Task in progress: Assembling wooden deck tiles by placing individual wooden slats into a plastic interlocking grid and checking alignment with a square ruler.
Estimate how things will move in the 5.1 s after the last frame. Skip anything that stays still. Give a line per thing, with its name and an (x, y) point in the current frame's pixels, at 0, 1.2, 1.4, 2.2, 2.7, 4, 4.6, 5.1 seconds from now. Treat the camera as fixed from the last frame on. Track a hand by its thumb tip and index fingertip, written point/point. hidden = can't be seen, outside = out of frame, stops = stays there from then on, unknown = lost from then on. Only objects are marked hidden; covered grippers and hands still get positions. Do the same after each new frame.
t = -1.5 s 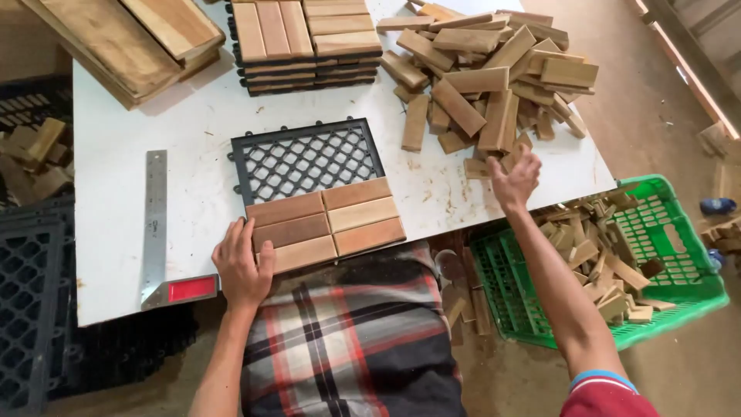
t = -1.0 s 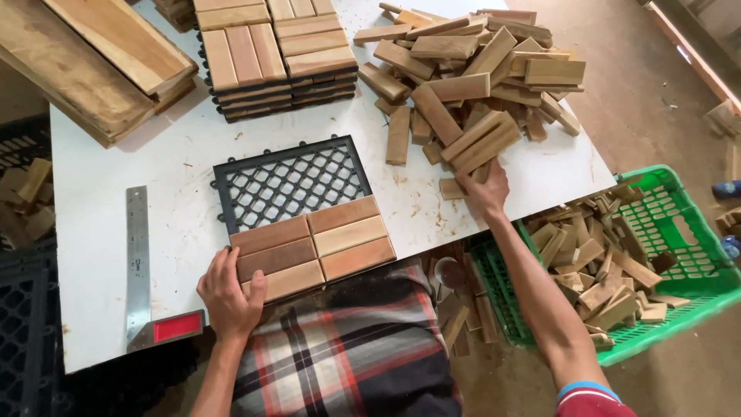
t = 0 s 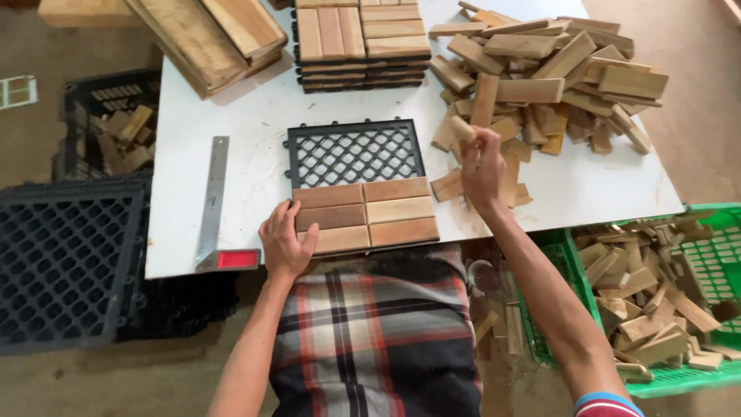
pale pinkish wooden slat: (465, 136) (325, 169) (312, 182) (321, 182) stops
tan wooden slat with reddish grain: (449, 185) (449, 185) (449, 185) (449, 185) (449, 185) (399, 190) (388, 170) (380, 177)
left hand: (316, 227)/(300, 204) (289, 202)/(286, 180) (286, 204)/(278, 178) (306, 201)/(294, 180) stops
right hand: (466, 140)/(475, 134) (337, 178)/(345, 154) (333, 181)/(327, 168) (356, 179)/(347, 174) (362, 197)/(369, 174) (415, 206)/(430, 166) (407, 177)/(408, 158) (381, 174)/(384, 167)

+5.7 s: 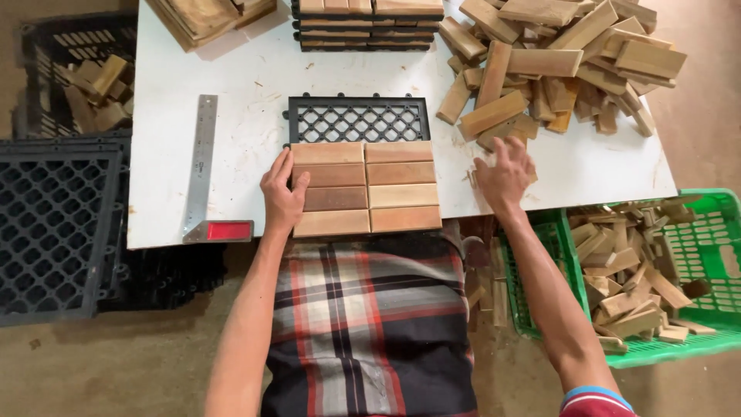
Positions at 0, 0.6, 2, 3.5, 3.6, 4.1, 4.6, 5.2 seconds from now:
light wooden slat with dark streaks: (509, 156) (481, 160) (329, 129) (325, 131) stops
pale cream wooden slat: (500, 176) (500, 176) (500, 176) (480, 192) (494, 176) (435, 171) (395, 169) (397, 120)
orange-brown wooden slat: (493, 115) (478, 127) (480, 137) stops
olive-brown wooden slat: (498, 133) (499, 148) (487, 153) stops
left hand: (306, 173)/(291, 150) (306, 172)/(291, 149) (296, 142)/(291, 124) (307, 151)/(312, 144) (313, 151)/(315, 150) (371, 184)/(376, 169) (371, 163)/(362, 156) (365, 143)/(367, 122)
right hand: (476, 160)/(494, 136) (515, 159)/(497, 169) (349, 148)/(355, 129) (483, 206)/(496, 182) (505, 182)/(495, 205) (437, 201)/(432, 169) (421, 185)/(411, 169) (410, 137)/(431, 118)

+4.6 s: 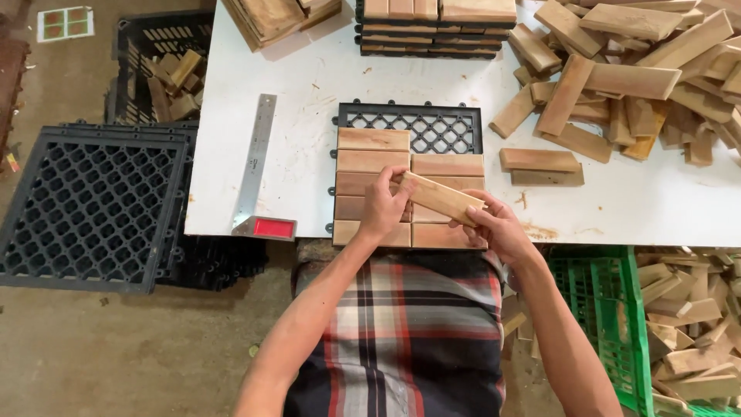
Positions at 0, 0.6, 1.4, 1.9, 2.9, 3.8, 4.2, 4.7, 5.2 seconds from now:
pale cream wooden slat: (442, 198) (450, 142) (442, 140) (450, 136) (422, 141) stops
orange-brown wooden slat: (537, 160) (537, 160) (537, 160) (537, 160) (536, 163) (417, 136) (356, 117) (359, 121) (366, 122)
left hand: (417, 181)/(410, 172) (414, 158)/(419, 136) (402, 159)/(416, 144) (397, 158)/(402, 137) (366, 163)/(366, 140) (353, 157)/(346, 134) (353, 158)/(338, 133) (351, 158)/(335, 129) (361, 160)/(350, 130)
right hand: (468, 209)/(460, 190) (461, 154)/(487, 136) (447, 156)/(469, 131) (412, 167)/(418, 140) (526, 174)/(547, 154) (404, 156)/(412, 122) (342, 127)/(346, 106) (365, 116)/(366, 112) (376, 122)/(376, 114)

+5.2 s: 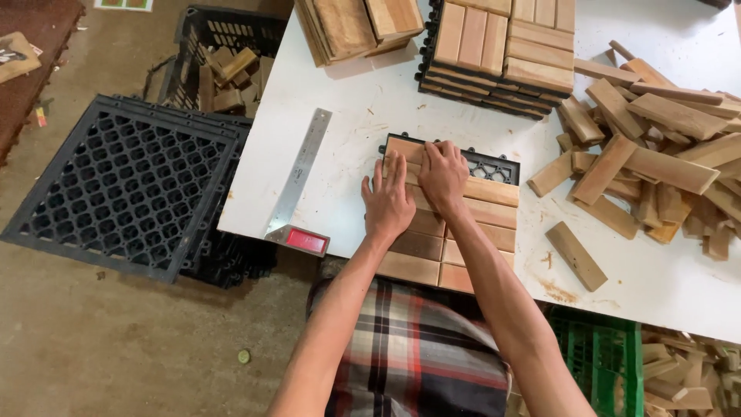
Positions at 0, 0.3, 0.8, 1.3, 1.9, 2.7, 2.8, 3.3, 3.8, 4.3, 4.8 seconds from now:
olive-brown wooden slat: (577, 256) (577, 256) (572, 247) (555, 238) (514, 211) (478, 165) (485, 166) stops
left hand: (408, 188)/(402, 158) (414, 187)/(404, 161) (417, 187)/(405, 162) (419, 188)/(408, 164) (425, 191)/(420, 169) (426, 192)/(421, 168) (426, 192)/(421, 168) (424, 195)/(414, 168) (419, 200)/(405, 171) (413, 199)/(400, 170) (422, 211)/(420, 187)
right hand: (425, 154)/(426, 146) (419, 181)/(430, 155) (543, 234)/(587, 216) (570, 232)/(547, 238) (496, 224)/(514, 196) (469, 169)/(468, 149) (456, 178)/(464, 154) (479, 192)/(501, 169) (487, 193)/(496, 171) (488, 197)/(505, 177) (465, 240)/(478, 214)

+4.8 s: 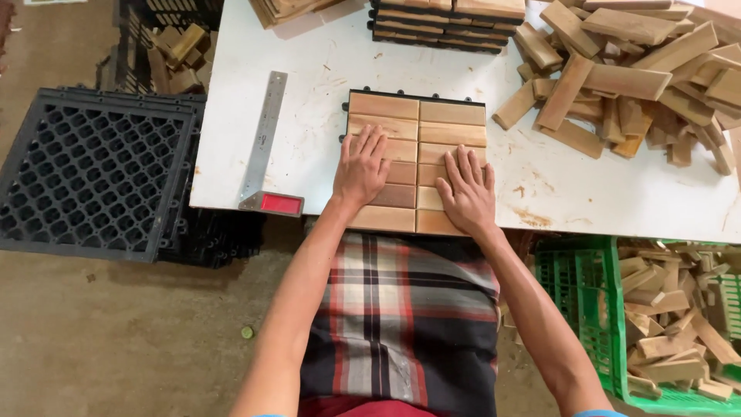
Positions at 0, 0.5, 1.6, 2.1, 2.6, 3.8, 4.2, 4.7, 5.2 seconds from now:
pale pinkish wooden slat: (396, 149) (396, 149) (409, 199) (411, 201) (410, 197) (410, 197) (401, 193) (377, 195) (376, 186)
tan wooden slat with reddish grain: (440, 154) (440, 154) (421, 133) (410, 131) stops
light wooden slat with dark streaks: (388, 127) (388, 127) (387, 195) (390, 200) (392, 203) (397, 200) (366, 216) (355, 214) (347, 210)
pale cream wooden slat: (452, 134) (452, 134) (398, 128) (388, 132) stops
orange-brown wooden slat: (383, 107) (383, 107) (365, 186) (368, 196) (372, 197) (388, 198) (351, 213) (341, 213) (334, 215)
olive-brown wooden slat: (453, 114) (453, 114) (377, 124) (365, 132) stops
left hand: (390, 160)/(386, 137) (368, 190)/(360, 162) (380, 216)/(356, 201) (373, 211)/(353, 197) (372, 210)/(359, 197) (393, 214)/(375, 193) (349, 224)/(335, 209) (338, 224)/(330, 209) (330, 227)/(325, 212)
right hand: (437, 183)/(447, 156) (447, 187)/(458, 160) (430, 171)/(430, 146) (396, 239)/(422, 200) (393, 244)/(417, 206) (396, 248)/(412, 204) (387, 221)/(396, 189) (392, 216)/(381, 179) (384, 203)/(374, 181)

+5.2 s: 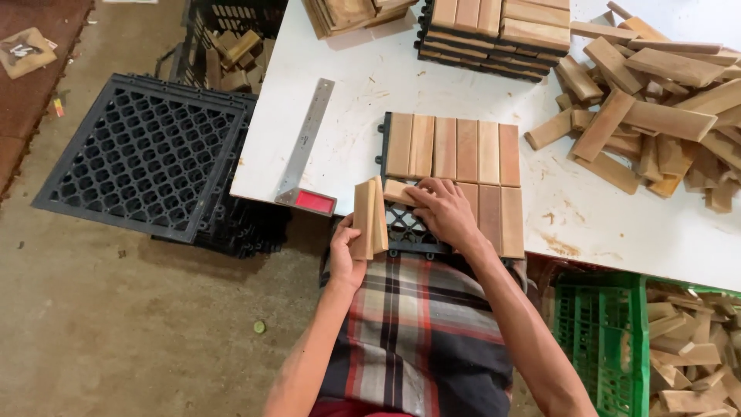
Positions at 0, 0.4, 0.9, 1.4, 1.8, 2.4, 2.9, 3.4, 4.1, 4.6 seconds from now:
pale pinkish wooden slat: (411, 195) (422, 184) stops
light wooden slat with dark streaks: (379, 215) (382, 217) (414, 203) (412, 212) (419, 203) (419, 203) (419, 203) (414, 207) (412, 211) (410, 211)
orange-brown wooden slat: (364, 220) (367, 220) (373, 218) (374, 226) (403, 236) (415, 228) (418, 228) (412, 232) (409, 235) (405, 235)
left hand: (360, 230)/(356, 215) (362, 233)/(359, 213) (366, 228)/(357, 212) (368, 234)/(364, 215) (390, 234)/(398, 220) (396, 239)/(381, 211) (411, 242)/(388, 197) (400, 249)/(387, 218) (406, 253)/(393, 199) (413, 254)/(394, 192)
right hand: (415, 213)/(408, 190) (414, 199)/(420, 185) (424, 203)/(421, 189) (404, 228)/(402, 204) (425, 239)/(431, 207) (444, 241)/(453, 229) (424, 243)/(455, 215) (422, 246)/(449, 216) (418, 212)/(437, 187) (413, 215)/(428, 195)

